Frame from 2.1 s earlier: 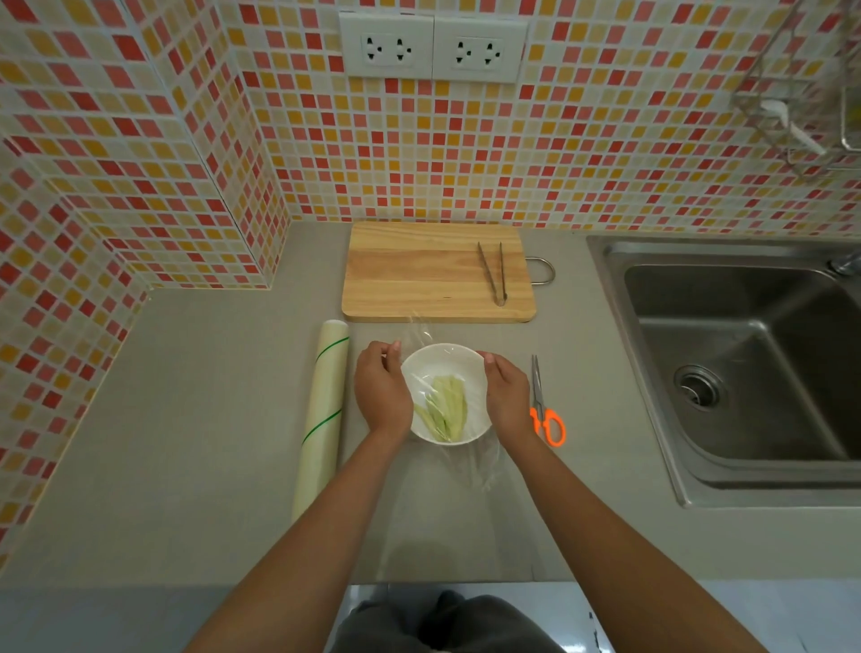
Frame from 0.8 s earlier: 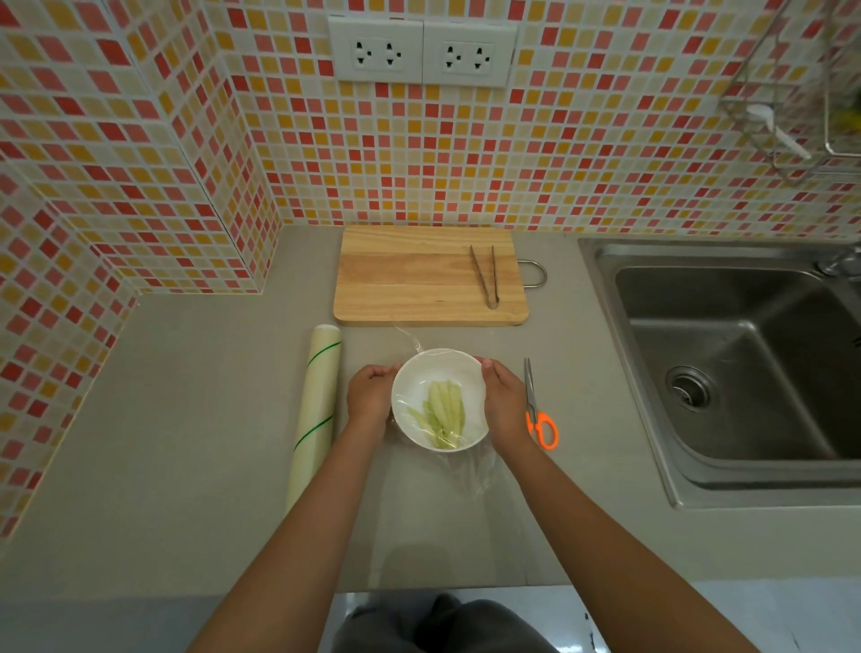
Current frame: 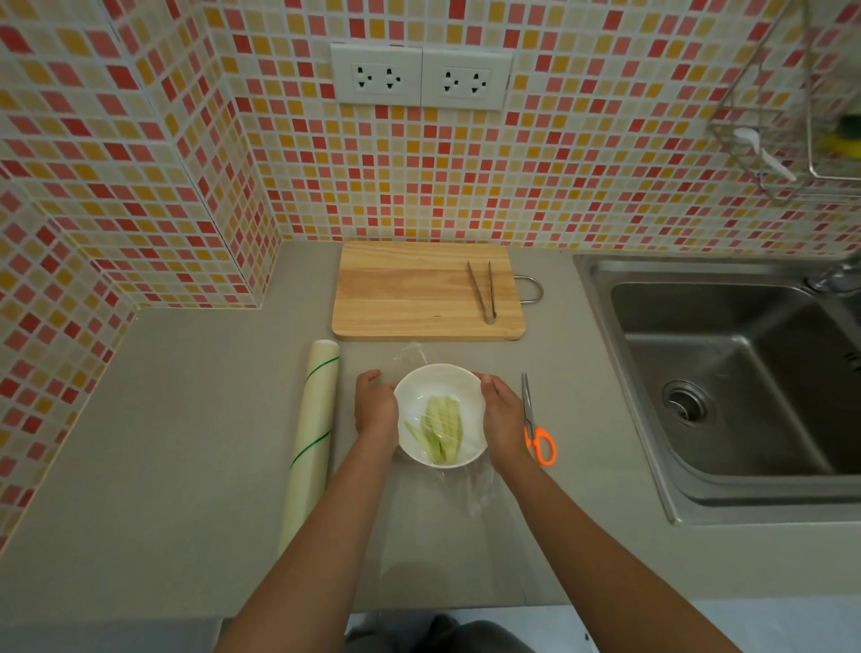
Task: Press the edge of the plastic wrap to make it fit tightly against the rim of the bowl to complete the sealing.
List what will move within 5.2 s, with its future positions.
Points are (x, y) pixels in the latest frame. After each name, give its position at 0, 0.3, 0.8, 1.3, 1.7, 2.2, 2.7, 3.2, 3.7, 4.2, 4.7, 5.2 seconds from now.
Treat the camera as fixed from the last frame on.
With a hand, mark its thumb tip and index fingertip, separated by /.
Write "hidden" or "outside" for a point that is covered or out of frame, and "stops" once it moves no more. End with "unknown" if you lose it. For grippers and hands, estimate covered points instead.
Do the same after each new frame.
white bowl with green vegetable slices: (440, 416) (440, 416) (446, 414) (446, 418) (440, 423) (444, 422) (444, 421) (445, 421) (443, 421) (450, 428) stops
clear plastic wrap sheet: (439, 419) (440, 418) (445, 417) (445, 421) (440, 426) (443, 426) (444, 425) (444, 425) (441, 425) (447, 432) stops
left hand: (384, 392)/(379, 371) (376, 393)/(361, 375) (360, 363)/(373, 367) (398, 376)/(404, 360) (396, 360)/(400, 345) (399, 372)/(395, 350) (402, 372)/(393, 349) (401, 370)/(396, 348) (383, 357)/(401, 370) (397, 370)/(403, 416) (399, 378)/(410, 413) (396, 382)/(398, 424)
right hand: (484, 382)/(464, 378) (484, 382)/(465, 378) (493, 385)/(473, 379) (492, 398)/(477, 393) (463, 366)/(458, 371) (470, 367)/(469, 383) (463, 384)/(465, 381) (457, 368)/(438, 371) (476, 379)/(456, 378) (489, 386)/(470, 383) stops

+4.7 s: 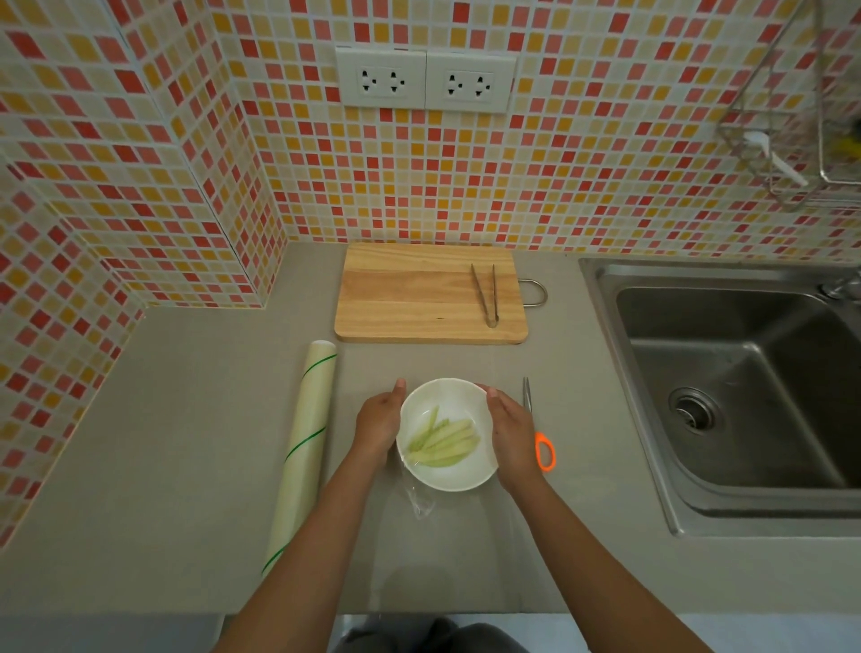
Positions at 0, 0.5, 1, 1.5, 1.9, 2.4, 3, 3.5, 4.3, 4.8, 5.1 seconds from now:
white bowl with green vegetable slices: (448, 435) (451, 431) (451, 414) (457, 402) (454, 402) (463, 407) (457, 413) (456, 417) (451, 425) (443, 428) (441, 423)
clear plastic wrap sheet: (445, 439) (448, 435) (447, 419) (453, 407) (450, 408) (456, 413) (450, 417) (453, 421) (449, 429) (442, 432) (438, 427)
left hand: (399, 379)/(409, 415) (396, 384)/(397, 426) (387, 389)/(402, 435) (388, 388)/(401, 432) (383, 387)/(400, 435) (393, 387)/(394, 445) (382, 401)/(388, 425) (398, 407)/(403, 403) (374, 423)/(386, 419) (387, 382)/(397, 417) (385, 373)/(390, 415)
right hand: (490, 393)/(469, 389) (492, 389)/(470, 385) (504, 386)/(483, 376) (510, 382)/(491, 372) (510, 385)/(490, 376) (519, 385)/(499, 378) (509, 392)/(489, 386) (504, 386)/(481, 382) (496, 362)/(479, 369) (490, 387)/(464, 385) (487, 378)/(462, 377)

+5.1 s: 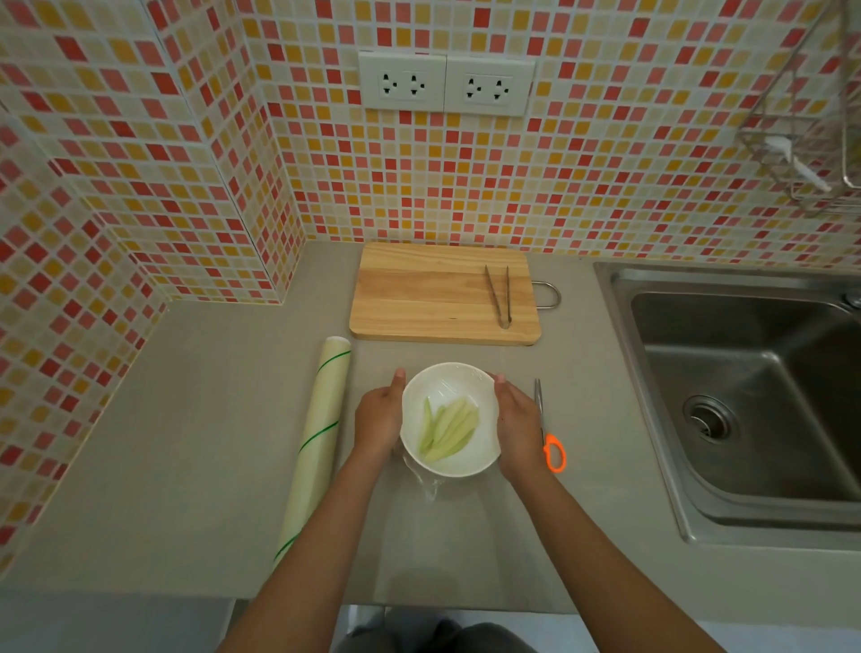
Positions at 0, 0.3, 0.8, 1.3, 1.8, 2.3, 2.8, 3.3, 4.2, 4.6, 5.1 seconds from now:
white bowl with green vegetable slices: (452, 420) (450, 418) (457, 418) (450, 434) (451, 437) (443, 427) (439, 424) (443, 425) (433, 429) (428, 429) (426, 429)
clear plastic wrap sheet: (449, 424) (447, 423) (453, 425) (448, 440) (449, 442) (443, 432) (439, 430) (443, 430) (434, 433) (429, 432) (427, 432)
left hand: (398, 370)/(402, 412) (400, 362)/(395, 410) (414, 379)/(403, 408) (393, 389)/(389, 385) (404, 373)/(440, 388) (390, 388)/(413, 400) (376, 382)/(405, 403) (399, 363)/(430, 375) (378, 391)/(400, 388) (370, 395)/(393, 391) (367, 398)/(392, 392)
right hand: (499, 377)/(474, 375) (497, 373)/(472, 380) (502, 376)/(479, 378) (487, 381)/(464, 387) (493, 378)/(464, 387) (519, 380)/(483, 377) (500, 371)/(452, 386) (468, 354)/(440, 374) (490, 411)/(471, 423) (472, 401)/(479, 402) (495, 393)/(506, 389)

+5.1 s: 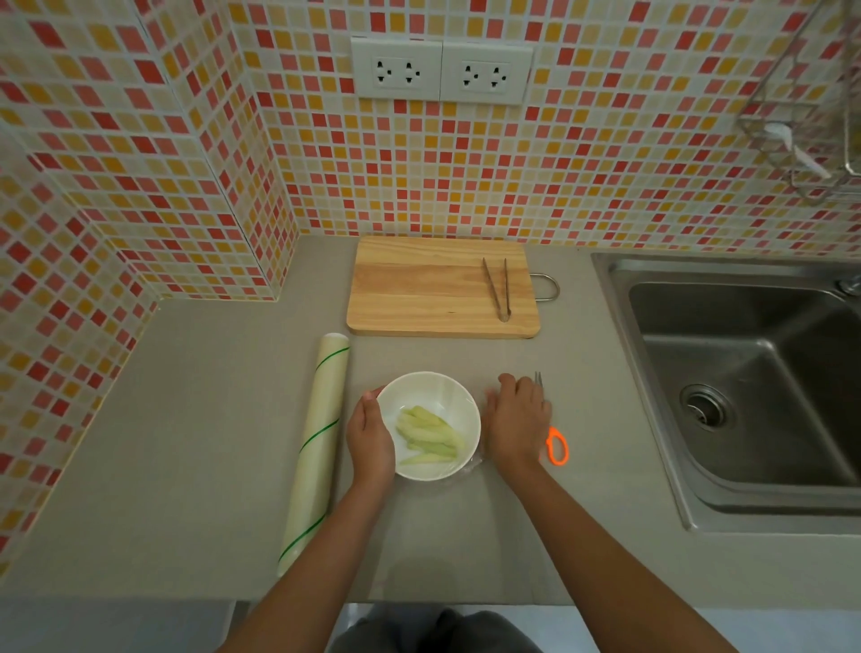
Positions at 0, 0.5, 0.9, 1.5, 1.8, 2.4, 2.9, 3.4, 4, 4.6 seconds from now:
white bowl with green vegetable slices: (428, 425) (434, 426) (447, 420) (451, 417) (453, 420) (456, 421) (459, 423) (463, 422) (463, 428) (451, 405)
clear plastic wrap sheet: (429, 428) (434, 429) (447, 420) (451, 417) (453, 420) (456, 421) (459, 423) (463, 422) (463, 428) (451, 405)
left hand: (368, 395)/(393, 388) (370, 396)/(396, 390) (378, 391)/(392, 390) (390, 379)/(417, 369) (379, 408)/(396, 394) (402, 385)/(428, 381) (401, 358)/(433, 360) (411, 370)/(434, 402) (405, 389)/(431, 395) (394, 374)/(417, 368)
right hand: (496, 387)/(507, 383) (494, 387)/(455, 382) (551, 374)/(510, 367) (510, 381)/(464, 387) (548, 369)/(507, 365) (509, 365)/(457, 384) (518, 383)/(488, 385) (501, 358)/(463, 376) (526, 382)/(476, 395) (516, 380)/(467, 382)

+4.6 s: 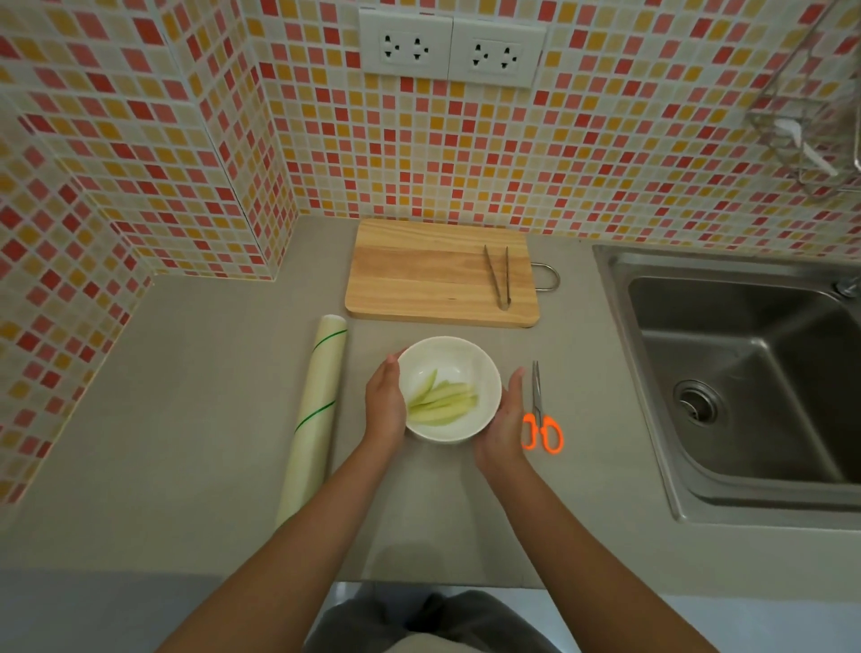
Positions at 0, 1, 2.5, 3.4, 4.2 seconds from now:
white bowl with green vegetable slices: (448, 390) (439, 366) stops
clear plastic wrap sheet: (448, 390) (439, 366) stops
left hand: (392, 357)/(415, 352) (381, 354)/(402, 357) (381, 337)/(410, 334) (376, 337)/(405, 336) (381, 257)/(366, 239)
right hand: (514, 367)/(464, 368) (491, 327)/(454, 341) (512, 369)/(475, 360) (507, 340)/(475, 333) (514, 271)/(525, 259)

